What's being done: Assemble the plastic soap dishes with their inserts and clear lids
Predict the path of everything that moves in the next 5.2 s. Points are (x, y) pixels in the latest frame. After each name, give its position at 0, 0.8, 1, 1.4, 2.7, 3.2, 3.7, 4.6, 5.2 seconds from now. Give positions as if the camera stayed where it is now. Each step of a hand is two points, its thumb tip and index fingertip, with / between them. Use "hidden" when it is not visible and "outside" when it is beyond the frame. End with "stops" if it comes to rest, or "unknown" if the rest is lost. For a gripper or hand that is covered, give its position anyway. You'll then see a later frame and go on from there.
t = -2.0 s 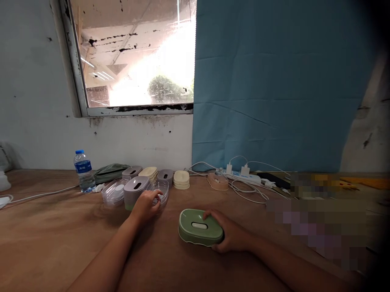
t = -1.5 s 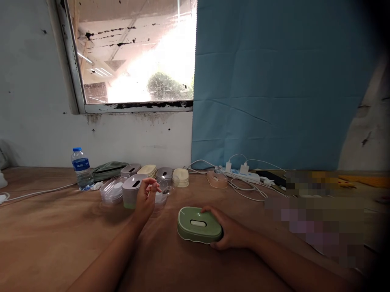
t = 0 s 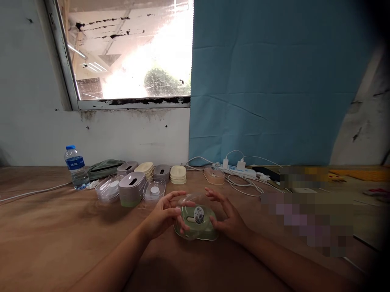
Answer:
green soap dish with cream base: (196, 224) (196, 224) (196, 224) (196, 224) (196, 224) (195, 223) (195, 223) (196, 218) (213, 166)
clear lid with round sticker: (196, 216) (213, 201) (210, 199) (199, 210) (215, 204) (195, 214) (195, 215) (194, 214) (213, 164)
left hand: (180, 209)/(184, 194) (204, 236)/(204, 207) (184, 212)/(184, 192) (173, 199)/(182, 198) (205, 238)/(206, 234) (180, 206)/(179, 201) (184, 218)/(181, 202) (181, 223)/(182, 195) (179, 209)/(173, 199)
right hand: (210, 215)/(209, 194) (207, 228)/(211, 193) (206, 225)/(213, 189) (212, 233)/(204, 196) (210, 230)/(210, 201) (209, 232)/(198, 208) (211, 240)/(196, 207) (210, 238)/(198, 209) (210, 169)/(219, 161)

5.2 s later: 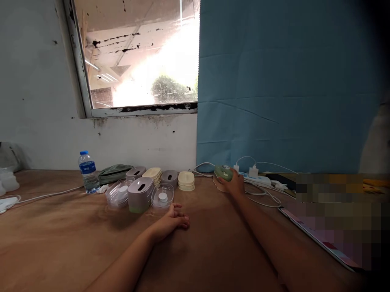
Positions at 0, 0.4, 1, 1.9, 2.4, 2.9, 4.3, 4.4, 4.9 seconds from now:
cream scalloped soap dish base: hidden hidden (186, 178) (191, 173) (210, 228) (208, 234) (199, 243) stops
gray slotted soap dish insert: (169, 175) (169, 175) (169, 175) (169, 175) (169, 175) (169, 175) (169, 175) (166, 176) (169, 166)
left hand: (188, 218)/(182, 207) (190, 218)/(183, 209) (190, 223)/(185, 210) (167, 206)/(171, 199) stops
right hand: (220, 176)/(229, 167) (220, 182)/(229, 170) (214, 183)/(221, 167) (193, 185)/(193, 181) (236, 236)/(229, 231) (231, 232)/(223, 233) (169, 179)/(169, 176) (167, 178)/(167, 176) (169, 173)/(170, 170)

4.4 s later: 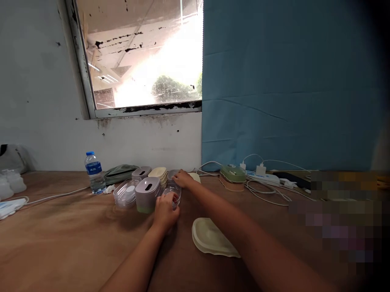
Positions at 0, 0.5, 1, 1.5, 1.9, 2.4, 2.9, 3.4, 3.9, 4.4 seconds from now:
cream scalloped soap dish base: (210, 238) (210, 238) (210, 238) (210, 238) (210, 238) (220, 252) (221, 255) (218, 252) stops
gray slotted soap dish insert: (172, 175) (175, 165) (220, 211) (216, 231) (218, 231) (217, 230) (217, 233) (216, 231) stops
clear lid with round sticker: (172, 195) (172, 195) (172, 195) (172, 195) (172, 195) (173, 195) (175, 192) (179, 190) (188, 192) (210, 220)
left hand: (176, 206)/(178, 200) (175, 205)/(178, 199) (177, 206)/(179, 200) (175, 205)/(177, 199) (175, 204)/(178, 198) (174, 203)/(179, 197) (177, 199)/(180, 195) (172, 188)/(165, 186) (170, 189)/(165, 187) (192, 203)/(188, 202)
right hand: (173, 177)/(173, 175) (175, 172)/(176, 169) (226, 231)/(225, 218) (232, 257)/(218, 228) (234, 253)/(217, 225) (234, 257)/(215, 227) (237, 261)/(214, 220) (233, 259)/(215, 218) (232, 258)/(214, 219) (231, 261)/(219, 202)

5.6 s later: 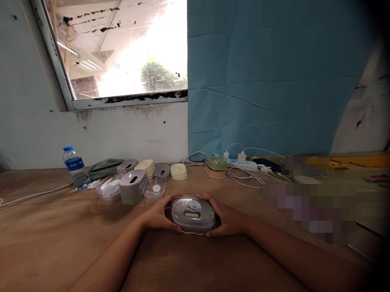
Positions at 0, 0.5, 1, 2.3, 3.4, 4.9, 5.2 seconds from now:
gray slotted soap dish insert: (193, 217) (193, 214) (193, 215) (193, 216) (199, 190) (198, 170) (198, 170)
clear lid with round sticker: (193, 209) (193, 206) (193, 207) (193, 209) (200, 184) (198, 165) (198, 165)
left hand: (178, 233)/(183, 196) (179, 229)/(182, 192) (179, 229)/(182, 194) (179, 231)/(183, 195) (164, 195)/(169, 190) unknown
right hand: (211, 239)/(199, 196) (209, 234)/(199, 195) (210, 235)/(198, 197) (214, 236)/(198, 199) (203, 200)/(201, 186) (163, 201)/(162, 200) (179, 180)/(178, 172)

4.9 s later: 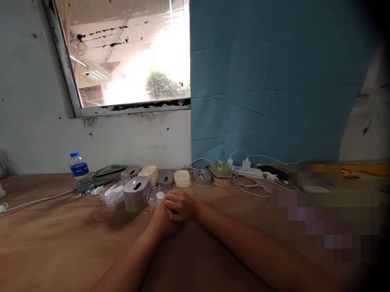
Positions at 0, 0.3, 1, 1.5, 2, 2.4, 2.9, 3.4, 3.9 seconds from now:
cream scalloped soap dish base: (182, 176) (182, 176) (181, 175) (198, 225) (197, 234) stops
clear lid with round sticker: (158, 195) (158, 195) (158, 195) (160, 195) (163, 191) (181, 191) (194, 193) (221, 213) (199, 221)
right hand: (168, 209)/(167, 209) (183, 187)/(182, 179) (184, 183)/(183, 180) (222, 229)/(214, 227) (221, 228)/(209, 229) (220, 218)/(208, 202) (213, 222)/(211, 199) (216, 238)/(216, 202) (216, 247)/(200, 207)

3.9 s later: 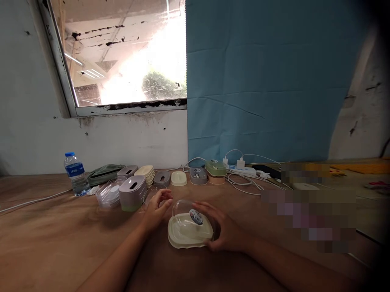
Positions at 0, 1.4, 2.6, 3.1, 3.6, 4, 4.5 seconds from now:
clear lid with round sticker: (191, 218) (191, 226) (194, 225) (195, 225) (195, 224) (196, 216) (218, 196)
left hand: (171, 199)/(172, 193) (179, 215)/(178, 212) (182, 217)/(181, 212) (176, 245)/(183, 209) (176, 246)/(183, 209) (170, 207)/(172, 198) (144, 192)/(144, 188)
right hand: (209, 243)/(194, 205) (208, 251)/(193, 220) (213, 255)/(194, 214) (212, 255)/(196, 215) (213, 254)/(197, 214) (212, 237)/(201, 208) (222, 208)/(221, 193)

